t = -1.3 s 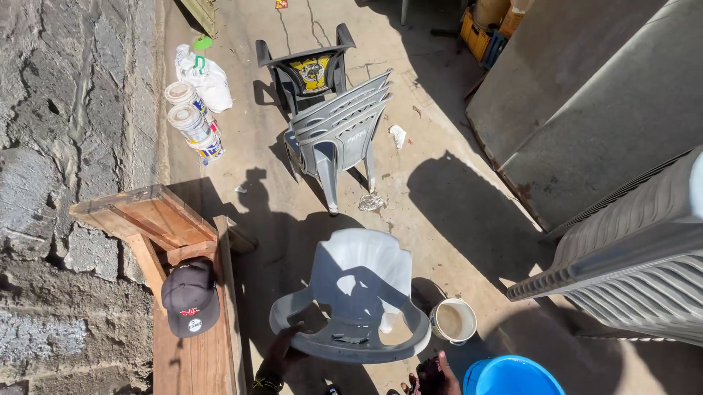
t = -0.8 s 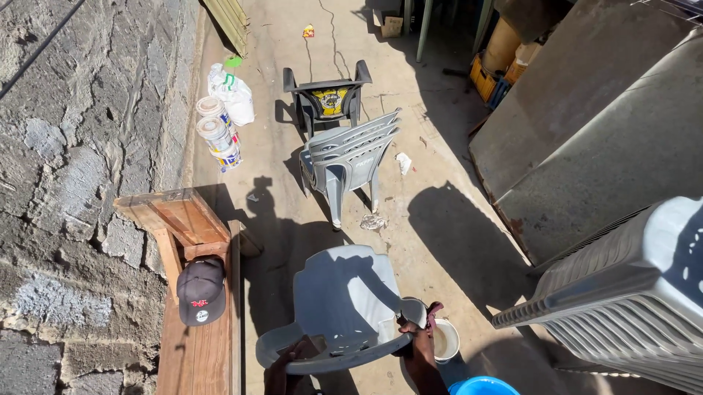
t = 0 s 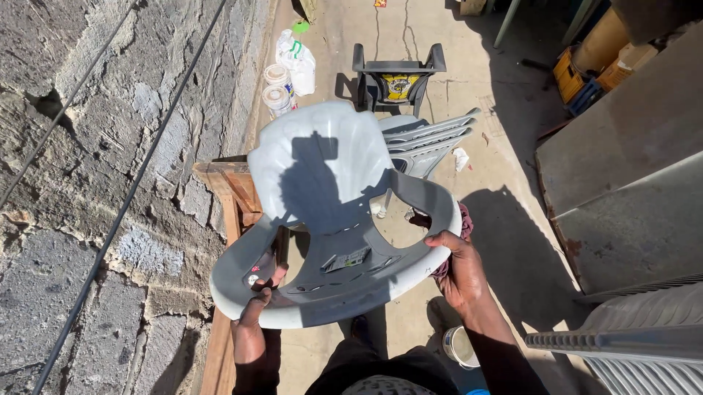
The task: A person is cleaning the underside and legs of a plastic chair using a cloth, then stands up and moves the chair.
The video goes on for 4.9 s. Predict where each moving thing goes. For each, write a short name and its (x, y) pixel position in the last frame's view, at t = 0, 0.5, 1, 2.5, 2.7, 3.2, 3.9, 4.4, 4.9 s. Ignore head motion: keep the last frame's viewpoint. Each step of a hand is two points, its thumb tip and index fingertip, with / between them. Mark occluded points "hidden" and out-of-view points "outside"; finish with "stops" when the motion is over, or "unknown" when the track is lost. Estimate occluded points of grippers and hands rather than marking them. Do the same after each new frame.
light grey plastic armchair: (335, 225) (334, 98) (383, 6) (440, 43) (439, 57) (425, 82) (424, 103) stops
maroon cloth: (462, 225) (445, 51) outside (555, 4) (536, 36) (526, 71) (509, 216) (459, 292) (420, 360)
left hand: (238, 294)/(250, 282) (264, 152)/(260, 151) (328, 35)/(325, 34) (427, 28)/(429, 34) (429, 44)/(434, 48) (408, 92)/(409, 96) (410, 109)/(414, 107) (403, 126)/(409, 111) (405, 128)/(406, 110)
right hand: (426, 242)/(436, 227) (413, 75)/(415, 66) outside (537, 2)/outside (520, 27)/(514, 33) (525, 76)/(524, 80) (507, 212)/(511, 216) (454, 296)/(455, 303) (427, 361)/(419, 367)

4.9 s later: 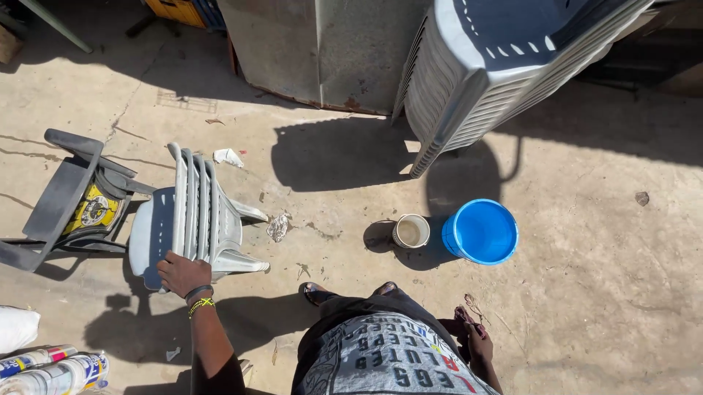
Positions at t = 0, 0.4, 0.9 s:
maroon cloth: (462, 325) (490, 321) (453, 281)
left hand: (197, 262)/(171, 255) (239, 256)/(203, 251) (329, 224)/(332, 220)
right hand: (466, 321)/(466, 327) (492, 317)/(496, 329) (461, 279)/(467, 285)

